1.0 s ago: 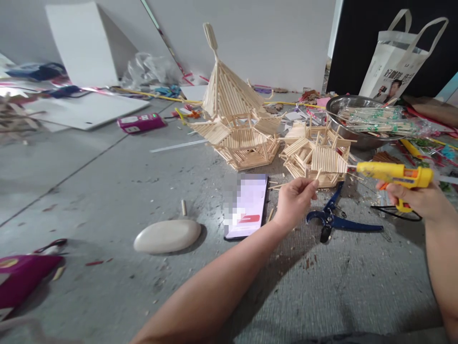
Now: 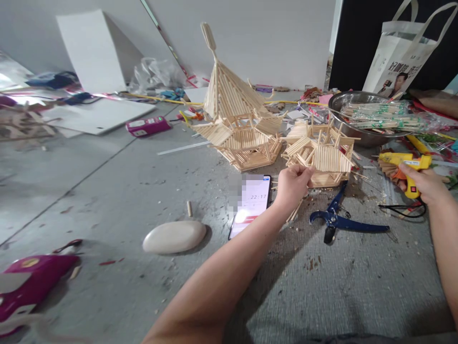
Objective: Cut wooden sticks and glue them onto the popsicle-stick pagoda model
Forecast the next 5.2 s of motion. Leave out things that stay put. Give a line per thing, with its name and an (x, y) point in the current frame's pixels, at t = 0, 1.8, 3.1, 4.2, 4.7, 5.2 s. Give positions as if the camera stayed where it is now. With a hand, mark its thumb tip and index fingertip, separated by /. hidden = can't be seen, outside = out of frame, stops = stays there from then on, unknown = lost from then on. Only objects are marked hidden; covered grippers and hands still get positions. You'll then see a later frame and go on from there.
yellow hot glue gun: (406, 163) (400, 171) stops
right hand: (397, 166)/(396, 168) (401, 170)/(412, 181) (328, 148)/(328, 146) stops

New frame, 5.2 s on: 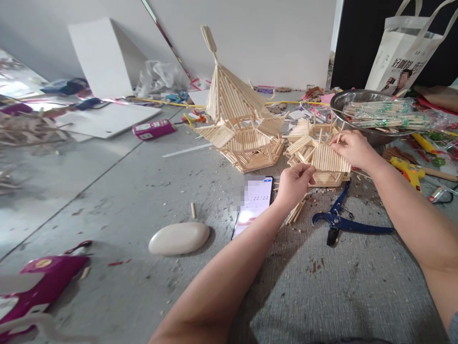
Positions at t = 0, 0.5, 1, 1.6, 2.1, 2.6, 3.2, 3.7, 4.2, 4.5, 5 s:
left hand: (314, 168)/(314, 179) (314, 173)/(315, 176) (313, 169)/(315, 177) (314, 169)/(314, 178) (312, 172)/(307, 190) (314, 180)/(317, 175) (308, 179)/(309, 183) (308, 183)/(309, 189) (314, 178)/(314, 182) (315, 174)/(315, 176) (313, 175)/(312, 178)
right hand: (332, 145)/(331, 148) (332, 145)/(331, 150) (332, 145)/(331, 149) (333, 145)/(331, 148) (367, 145)/(363, 141) (332, 168)/(318, 159) (383, 177)/(382, 179) (360, 175)/(359, 176) (364, 181)/(357, 178) (368, 180)/(363, 181) (373, 176)/(372, 179)

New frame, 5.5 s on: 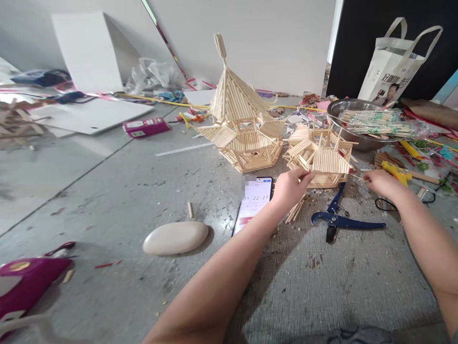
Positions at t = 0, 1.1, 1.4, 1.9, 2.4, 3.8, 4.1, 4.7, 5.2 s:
left hand: (312, 175)/(310, 179) (315, 172)/(312, 175) (315, 172)/(312, 175) (315, 172)/(312, 175) (315, 172)/(312, 175) (314, 174)/(312, 176) (309, 181)/(307, 181) (292, 209)/(291, 211) (290, 212)/(290, 215)
right hand: (370, 182)/(364, 184) (317, 155)/(316, 159) (315, 158)/(315, 162) (319, 154)/(317, 157) (317, 160)/(317, 163) (318, 166)/(318, 169) (352, 169)/(351, 173) (365, 187)/(359, 185) (355, 189)/(352, 191)

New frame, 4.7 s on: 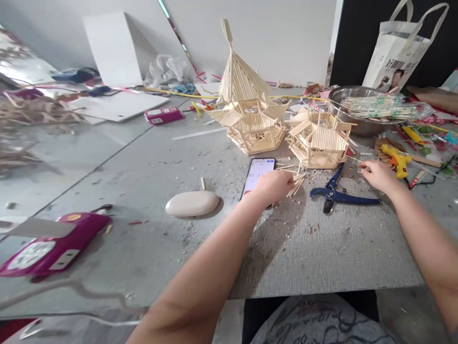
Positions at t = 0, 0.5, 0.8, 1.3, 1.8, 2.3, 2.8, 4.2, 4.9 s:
small bunch of wooden sticks: (297, 183) (297, 183) (300, 181) (325, 183) (301, 183) (301, 184) (300, 184) hidden hidden
wooden stick: hidden hidden hidden hidden hidden hidden hidden (368, 165) (311, 150)
left hand: (291, 185)/(290, 188) (289, 188)/(290, 192) (297, 185)/(295, 188) (318, 192)/(324, 188) (297, 178)/(302, 173) (315, 188)/(316, 185) (296, 176)/(294, 182) (307, 170)/(308, 153) (310, 158)/(311, 168)
right hand: (363, 169)/(358, 168) (353, 170)/(350, 172) (352, 170)/(348, 172) (331, 184)/(323, 174) (335, 178)/(331, 177) (325, 189)/(318, 191) (363, 161)/(359, 160) (379, 172)/(382, 174) (323, 150)/(322, 155)

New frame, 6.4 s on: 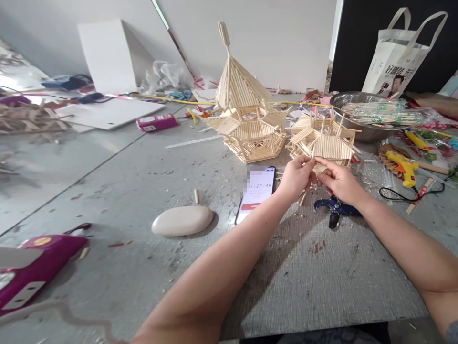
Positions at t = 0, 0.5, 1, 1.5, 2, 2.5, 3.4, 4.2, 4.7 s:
blue cutting pliers: (338, 207) (338, 207) (338, 207) (338, 207) (338, 204) (365, 177) (360, 183) (343, 186) (339, 191)
wooden stick: (313, 155) (313, 155) (313, 153) (318, 158) (325, 165) (310, 168) (324, 185) (326, 180) (331, 186)
left hand: (315, 160)/(316, 166) (315, 160)/(321, 162) (315, 159)/(319, 164) (319, 165)/(322, 169) (325, 173)/(329, 176) (311, 176)/(315, 180) (328, 192)/(330, 199) (324, 188)/(327, 196) (325, 195)/(324, 207)
right hand: (317, 175)/(312, 158) (318, 175)/(312, 158) (318, 175)/(312, 160) (338, 162)/(334, 166) (357, 215)/(356, 211) (372, 200)/(375, 197) (358, 221)/(332, 206) (350, 201)/(344, 178) (349, 204)/(340, 183)

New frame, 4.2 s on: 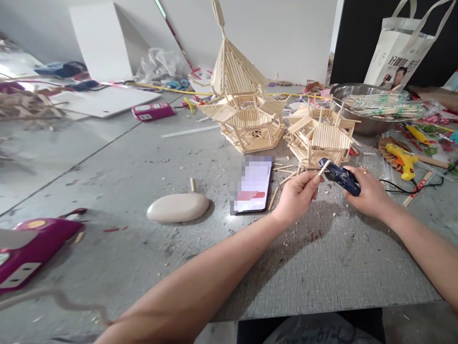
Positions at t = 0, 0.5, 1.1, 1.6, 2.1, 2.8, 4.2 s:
blue cutting pliers: (341, 177) (336, 182) (335, 185) stops
wooden stick: (323, 169) (327, 176) (329, 178) (329, 178) (327, 178) (328, 178) (327, 182)
left hand: (321, 177)/(323, 185) (322, 184)/(320, 197) (323, 186)/(316, 203) (324, 187)/(316, 203) (324, 185)/(316, 201) (318, 188)/(320, 199) (311, 185)/(319, 187)
right hand: (347, 192)/(342, 169) (346, 195)/(337, 174) (346, 199)/(338, 182) (346, 199)/(342, 189) (346, 199)/(344, 192) (346, 197)/(340, 179) (345, 201)/(336, 180)

